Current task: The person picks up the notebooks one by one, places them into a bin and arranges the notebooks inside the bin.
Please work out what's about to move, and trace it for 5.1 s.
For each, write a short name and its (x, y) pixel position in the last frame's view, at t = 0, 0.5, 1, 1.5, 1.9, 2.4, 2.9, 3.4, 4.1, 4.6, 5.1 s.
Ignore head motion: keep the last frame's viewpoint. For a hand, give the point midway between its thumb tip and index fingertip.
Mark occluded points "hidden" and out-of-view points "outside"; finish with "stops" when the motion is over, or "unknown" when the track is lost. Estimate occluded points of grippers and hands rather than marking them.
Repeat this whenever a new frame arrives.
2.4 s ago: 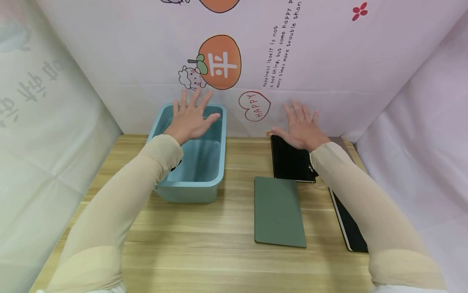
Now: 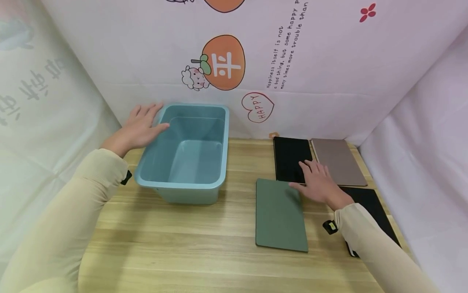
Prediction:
green notebook: (281, 214) (281, 214) (281, 214) (281, 214) (281, 215) (280, 215) (281, 215) (280, 214) (280, 211) (277, 205) (278, 191)
right hand: (299, 172) (300, 180) (299, 188) (299, 196) (297, 200) (298, 201) (297, 200) (302, 201) (302, 197) (300, 191) (304, 177)

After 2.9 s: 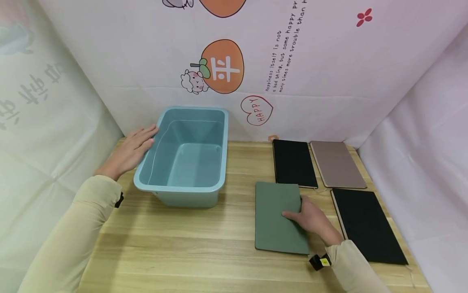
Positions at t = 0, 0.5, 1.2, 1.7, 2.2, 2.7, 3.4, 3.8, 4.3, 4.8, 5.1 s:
green notebook: (280, 217) (280, 217) (280, 214) (277, 208) (277, 194) (279, 178) (275, 151) (267, 140) (255, 129) (241, 124) (234, 122)
right hand: (297, 203) (301, 203) (302, 199) (299, 193) (303, 179) (307, 165) (305, 138) (298, 128) (286, 117) (271, 112) (265, 111)

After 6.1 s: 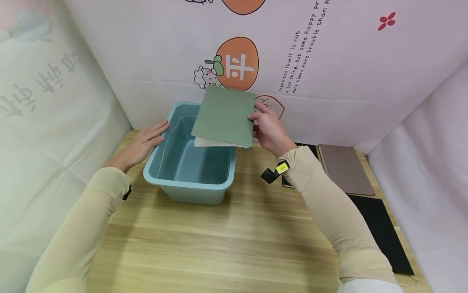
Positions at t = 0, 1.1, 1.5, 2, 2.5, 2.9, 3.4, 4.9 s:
green notebook: (227, 116) (208, 125) (200, 129) (197, 132) (195, 132) (193, 133) (194, 136) (196, 149)
right hand: (256, 108) (237, 113) (228, 115) (225, 118) (220, 119) (218, 118) (217, 124) (222, 127)

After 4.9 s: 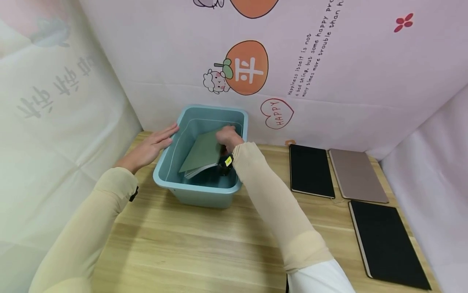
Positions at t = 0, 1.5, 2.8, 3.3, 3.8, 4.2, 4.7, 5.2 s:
green notebook: (204, 151) (203, 161) (203, 164) (203, 165) (207, 165) stops
right hand: (230, 130) (223, 137) (215, 152) (208, 143) (201, 132) (201, 123) (209, 118) (216, 117)

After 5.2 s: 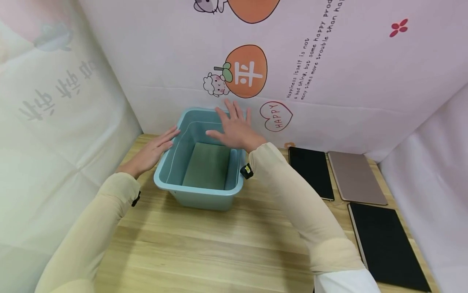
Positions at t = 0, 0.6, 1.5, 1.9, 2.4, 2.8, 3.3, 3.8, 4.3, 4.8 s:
right hand: (216, 119) (235, 120) (266, 126) (277, 129) (291, 138) (300, 145) (311, 152) (308, 164) (310, 170) (318, 175)

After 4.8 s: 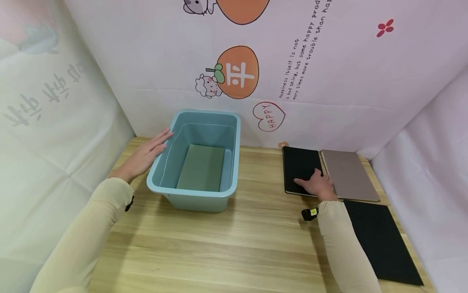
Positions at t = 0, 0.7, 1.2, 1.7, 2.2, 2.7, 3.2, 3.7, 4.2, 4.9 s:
black notebook: (303, 171) (303, 171) (303, 171) (303, 170) (302, 171) (302, 170) (301, 170) (303, 168) (302, 166) (298, 160)
right hand: (311, 174) (314, 173) (317, 173) (321, 170) (327, 169) (327, 170) (327, 169) (329, 166) (328, 164) (323, 158)

